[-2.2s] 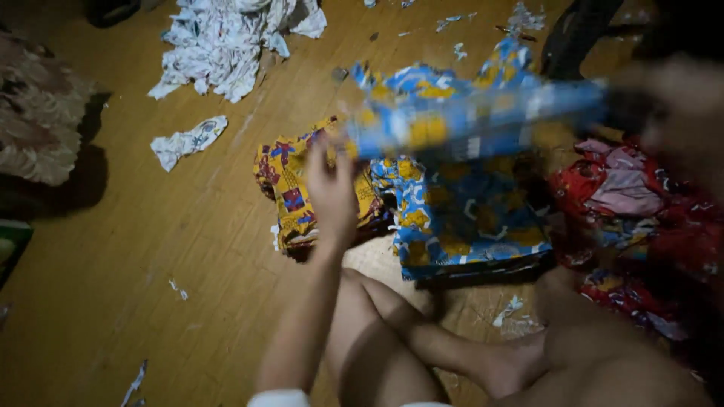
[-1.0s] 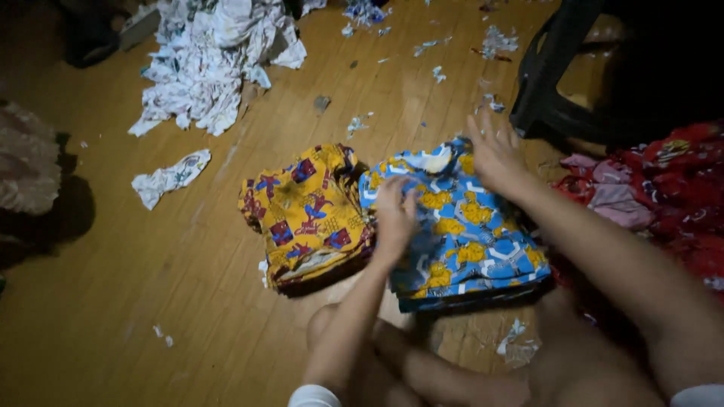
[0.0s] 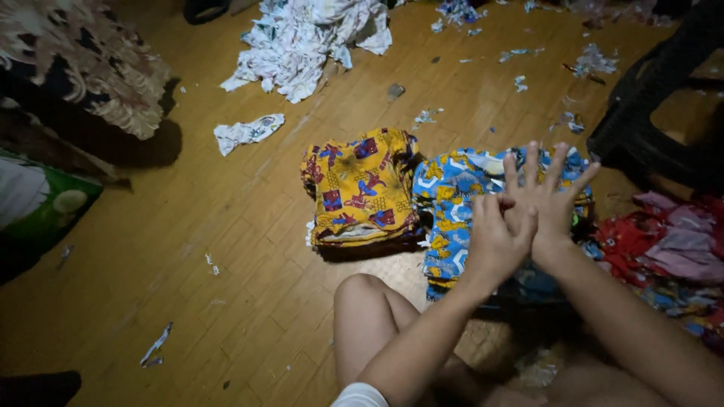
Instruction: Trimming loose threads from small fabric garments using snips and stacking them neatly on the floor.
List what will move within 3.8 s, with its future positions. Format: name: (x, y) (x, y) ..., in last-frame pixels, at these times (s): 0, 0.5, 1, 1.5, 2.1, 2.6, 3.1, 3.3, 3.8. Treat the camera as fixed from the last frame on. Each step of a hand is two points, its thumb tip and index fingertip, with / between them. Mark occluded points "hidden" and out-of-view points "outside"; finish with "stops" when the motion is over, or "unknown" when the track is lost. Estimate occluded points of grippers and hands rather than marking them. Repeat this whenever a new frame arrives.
left hand: (531, 212)/(512, 204) (521, 215)/(503, 206) (529, 223)/(509, 210) (545, 230)/(521, 215) (563, 244)/(539, 231) (574, 251)/(549, 236) (582, 252)/(559, 236) (561, 226)/(540, 208) (564, 223)/(536, 209)
right hand: (502, 193)/(511, 153) (501, 202)/(509, 155) (505, 199)/(517, 156) (505, 205)/(528, 154) (534, 193)/(543, 155) (527, 199)/(542, 157) (532, 192)/(543, 160) (516, 203)/(531, 166) (532, 207)/(527, 170)

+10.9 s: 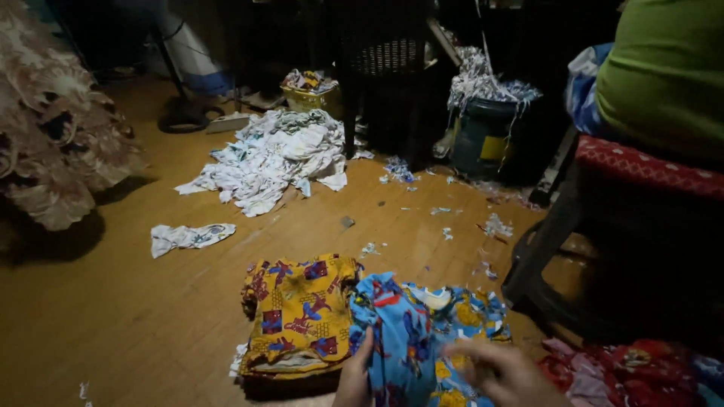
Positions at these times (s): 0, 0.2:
blue garment with red print: (396, 337) (403, 358)
left hand: (372, 334)/(399, 321) (393, 370)/(402, 345)
right hand: (458, 361)/(444, 352) (449, 345)/(441, 336)

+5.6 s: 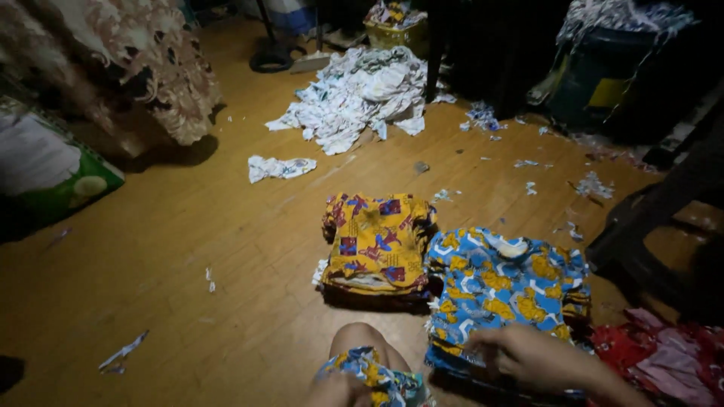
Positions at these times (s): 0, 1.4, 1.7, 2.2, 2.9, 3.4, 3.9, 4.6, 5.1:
blue and yellow patterned shirt: (364, 379) (455, 313) (455, 311) (458, 318) (461, 320) (471, 322) (460, 326) (453, 314) (460, 315)
green-handled thread snips: hidden (509, 289) (497, 298) (496, 303) (496, 301) (501, 289) (498, 293) (507, 280) (499, 290)
teal printed garment: (409, 390) hidden (378, 330) stops
left hand: (360, 377)/(366, 384) (440, 297)/(431, 296) (452, 311)/(439, 309) (453, 316)/(445, 307) (452, 313)/(439, 309) (470, 323)/(456, 308) (434, 321)/(453, 309) (432, 280)/(449, 277) (443, 288)/(455, 289)
right hand: (499, 366)/(474, 359) (486, 289)/(479, 268) (480, 307)/(473, 294) (478, 311)/(473, 305) (474, 307)/(472, 302) (476, 304)/(477, 297) (480, 306)/(470, 302) (486, 283)/(479, 259) (479, 299)/(477, 284)

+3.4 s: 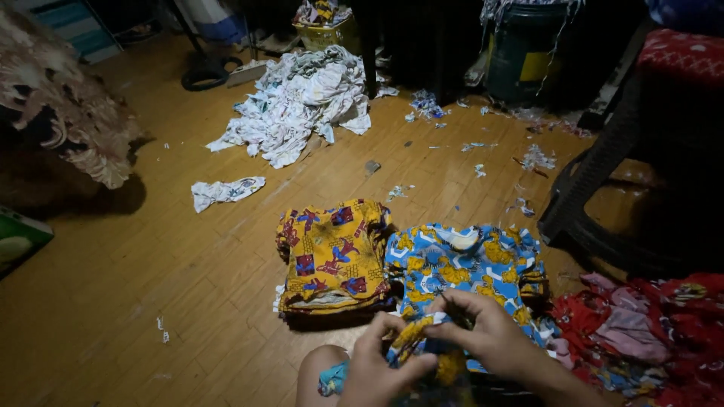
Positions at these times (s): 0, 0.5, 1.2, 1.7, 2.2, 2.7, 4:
blue and yellow patterned shirt: (428, 356) (419, 358) (408, 350) (414, 352) (413, 358) (411, 386) (427, 354)
green-handled thread snips: (455, 313) (453, 317) (459, 302) (452, 316) (462, 317) hidden (464, 287)
left hand: (428, 356)/(411, 340) (394, 353)/(412, 335) (380, 315)/(399, 306) (393, 323)/(408, 320) (397, 356)/(384, 368) (405, 392)/(407, 378) (392, 314)/(412, 303)
right hand: (430, 335)/(431, 326) (434, 336)/(426, 331) (437, 311)/(429, 280) (431, 332)/(429, 313) (457, 317)/(453, 320) (431, 398)/(409, 361) (453, 301)/(446, 271)

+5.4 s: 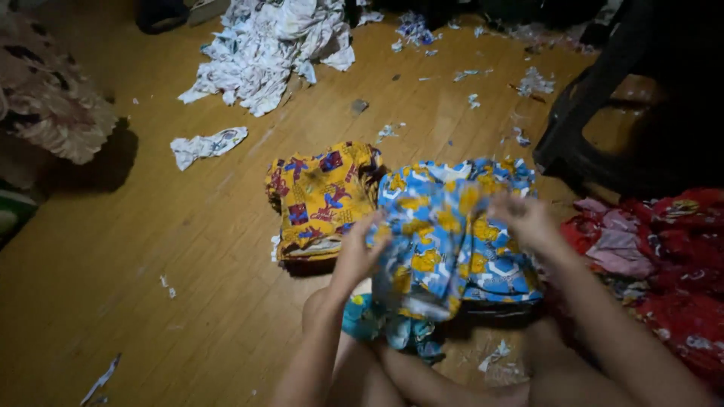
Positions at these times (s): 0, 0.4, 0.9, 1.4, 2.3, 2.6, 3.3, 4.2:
blue and yellow patterned shirt: (432, 243) (436, 239) (429, 241) (439, 224) (501, 150) (476, 173) (474, 225) (474, 225)
green-handled thread snips: hidden (448, 273) (481, 216) (480, 215) hidden hidden hidden hidden
left hand: (389, 239)/(384, 219) (385, 294)/(384, 285) (371, 225)/(375, 222) (417, 163)/(417, 163) (381, 81)/(402, 83) (392, 111)/(407, 99) (398, 257)/(398, 240) (435, 205)/(422, 186)
right hand: (484, 218)/(494, 207) (437, 287)/(442, 272) (468, 227)/(472, 231) (474, 233)/(476, 227) (655, 86)/(662, 81) (636, 91)/(639, 89) (607, 306)/(603, 310) (664, 226)/(657, 211)

